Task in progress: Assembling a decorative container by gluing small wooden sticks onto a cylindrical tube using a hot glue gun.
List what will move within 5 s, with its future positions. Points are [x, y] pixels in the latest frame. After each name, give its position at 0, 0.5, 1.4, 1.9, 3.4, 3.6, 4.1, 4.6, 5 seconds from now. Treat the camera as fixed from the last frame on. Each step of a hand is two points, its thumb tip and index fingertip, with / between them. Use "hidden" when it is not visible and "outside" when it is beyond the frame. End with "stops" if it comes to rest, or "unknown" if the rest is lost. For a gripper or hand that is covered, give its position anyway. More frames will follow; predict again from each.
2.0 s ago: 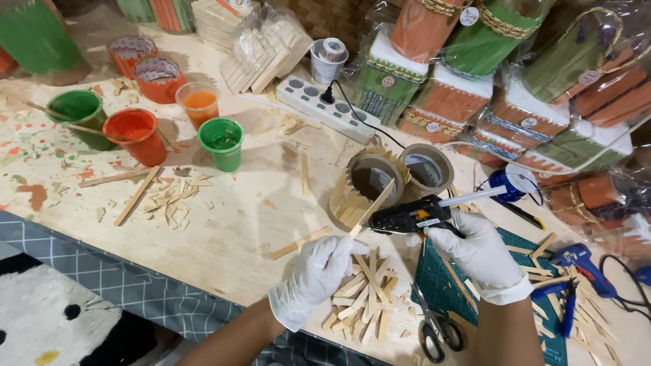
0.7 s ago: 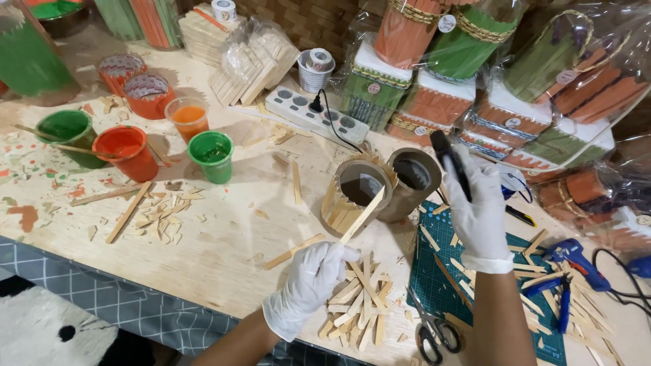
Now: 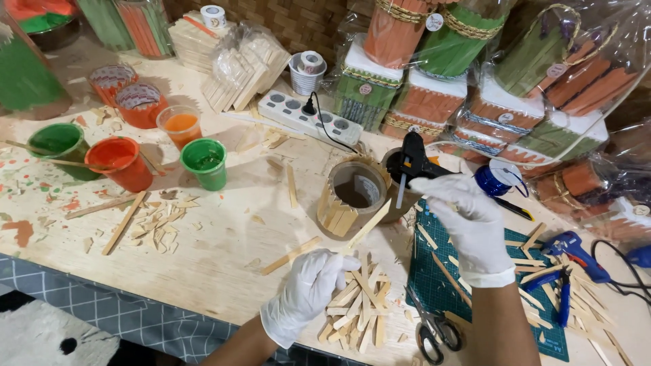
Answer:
pointed wooden craft stick: [367, 227] [381, 250] [364, 225] [358, 225] [355, 223] [354, 223] [353, 220] hidden hidden
left hand: [337, 257]/[357, 264] [345, 261]/[358, 293] [351, 243]/[315, 197] [350, 239]/[314, 198] [347, 237]/[315, 199] [347, 238]/[315, 199] [348, 239]/[316, 198] [353, 233]/[316, 197] [356, 235]/[315, 193]
right hand: [428, 203]/[427, 187] [412, 236]/[407, 228] [372, 214]/[373, 217] [367, 215]/[369, 218] [362, 205]/[362, 202] [360, 207]/[357, 205] [360, 214]/[352, 197] [371, 239]/[363, 207] [400, 240]/[414, 192]

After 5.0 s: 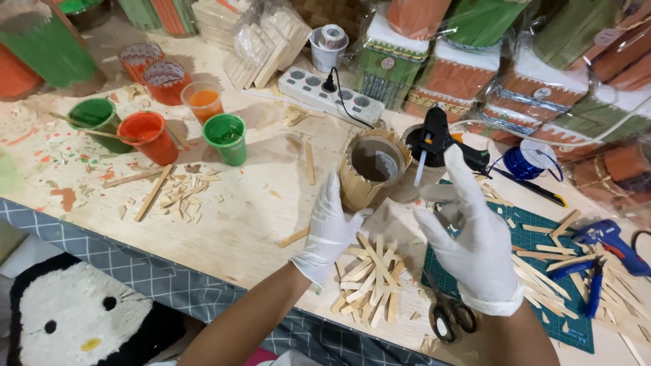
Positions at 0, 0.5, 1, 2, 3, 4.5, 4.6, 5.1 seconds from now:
black hot glue gun: [440, 138] [440, 138] [440, 138] [440, 138] [479, 132] [424, 196] [428, 194] [459, 148]
pointed wooden craft stick: hidden hidden [422, 225] [389, 222] [376, 192] stops
left hand: [374, 213]/[333, 169] [370, 209]/[328, 163] [339, 221]/[346, 204] [369, 245]/[371, 247] [356, 228]/[366, 239] stops
right hand: [417, 216]/[434, 168] [368, 256]/[362, 230] [427, 217]/[418, 193] [411, 208]/[406, 208] [472, 157]/[489, 123] [437, 218]/[429, 201] [439, 215]/[431, 197] [462, 174]/[471, 144]

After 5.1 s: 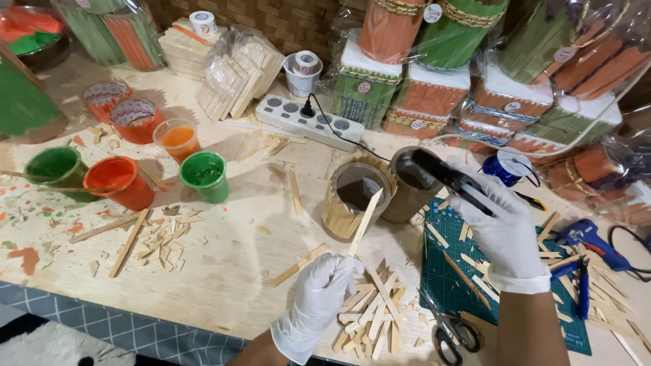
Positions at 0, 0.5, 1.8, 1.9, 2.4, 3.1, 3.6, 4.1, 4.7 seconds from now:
black hot glue gun: [446, 175] [428, 163] stops
pointed wooden craft stick: [365, 223] [369, 225] [381, 235] [372, 238] [363, 229] [368, 233] [369, 236] [372, 235] [374, 230]
left hand: [349, 263]/[360, 271] [349, 266]/[359, 273] [318, 220]/[302, 187] [330, 216]/[307, 181] [354, 247]/[320, 187] [356, 240]/[321, 186] stops
right hand: [451, 202]/[455, 169] [443, 182]/[442, 146] [394, 230]/[391, 231] [393, 230]/[383, 222] [386, 222]/[376, 215] [378, 215]/[371, 215] [374, 214]/[368, 209] [369, 214]/[358, 183] [378, 198]/[370, 195]

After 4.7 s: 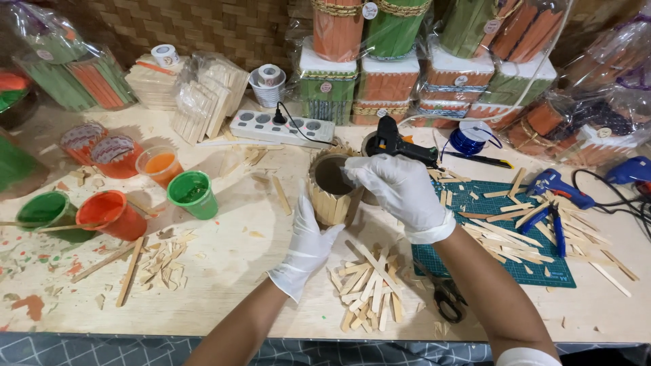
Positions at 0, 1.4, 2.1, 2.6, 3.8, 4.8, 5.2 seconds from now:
black hot glue gun: [394, 142] [394, 142] [394, 142] [394, 142] [394, 142] [392, 139] [439, 136]
pointed wooden craft stick: hidden hidden hidden hidden [353, 238] [364, 229] [380, 245]
left hand: [347, 224]/[303, 183] [354, 216]/[301, 185] [348, 218]/[295, 170] [343, 219]/[305, 171] [354, 241]/[356, 244] [351, 244]/[356, 243] [358, 248]/[362, 247]
right hand: [352, 177]/[345, 175] [345, 213]/[346, 196] [373, 264]/[368, 240] [367, 269]/[363, 250] [365, 253]/[366, 245] [408, 154]/[412, 126] [433, 153]/[441, 124]

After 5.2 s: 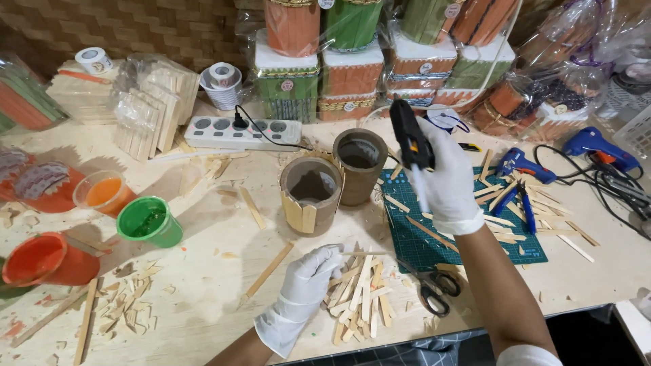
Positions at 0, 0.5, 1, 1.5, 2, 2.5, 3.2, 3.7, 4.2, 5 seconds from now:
black hot glue gun: [410, 135] [398, 218] [381, 228] [380, 228] [389, 217] [393, 212] [362, 146] stops
pointed wooden craft stick: [361, 253] [339, 215] [342, 217] [344, 217] [344, 218] [348, 221] [343, 215] [371, 253] [358, 261] [348, 228]
left hand: [339, 259]/[343, 258] [327, 246]/[333, 235] [333, 250]/[339, 253] [334, 249]/[338, 247] [334, 250]/[341, 245] [333, 253]/[337, 246] [329, 248]/[337, 242] [342, 263]/[339, 274] [332, 272]/[335, 266] [285, 239]/[270, 216]
right hand: [406, 154]/[411, 123] [408, 231]/[397, 220] [391, 239]/[384, 237] [388, 238]/[387, 246] [394, 227]/[397, 238] [398, 223]/[398, 202] [388, 156]/[364, 121] [398, 237]/[385, 224] [397, 258]/[381, 246] [364, 215]/[361, 212]

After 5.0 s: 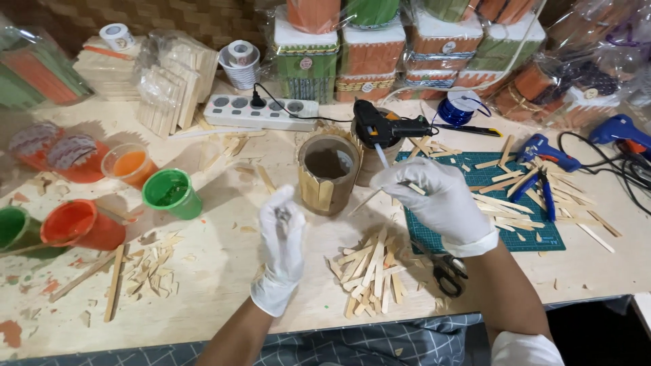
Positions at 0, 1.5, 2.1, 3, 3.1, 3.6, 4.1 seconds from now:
pointed wooden craft stick: [366, 200] [332, 195] [332, 194] [332, 193] [332, 192] hidden hidden
left hand: [301, 211]/[287, 188] [334, 210]/[297, 174] [332, 209]/[297, 174] [333, 210]/[297, 175] [333, 210]/[297, 174] [336, 204]/[298, 172] [334, 199]/[298, 175]
right hand: [382, 188]/[380, 184] [341, 182]/[334, 180] [339, 178]/[334, 178] [337, 186]/[332, 173] [336, 190]/[330, 170] [333, 192]/[330, 172] [360, 195]/[358, 168]

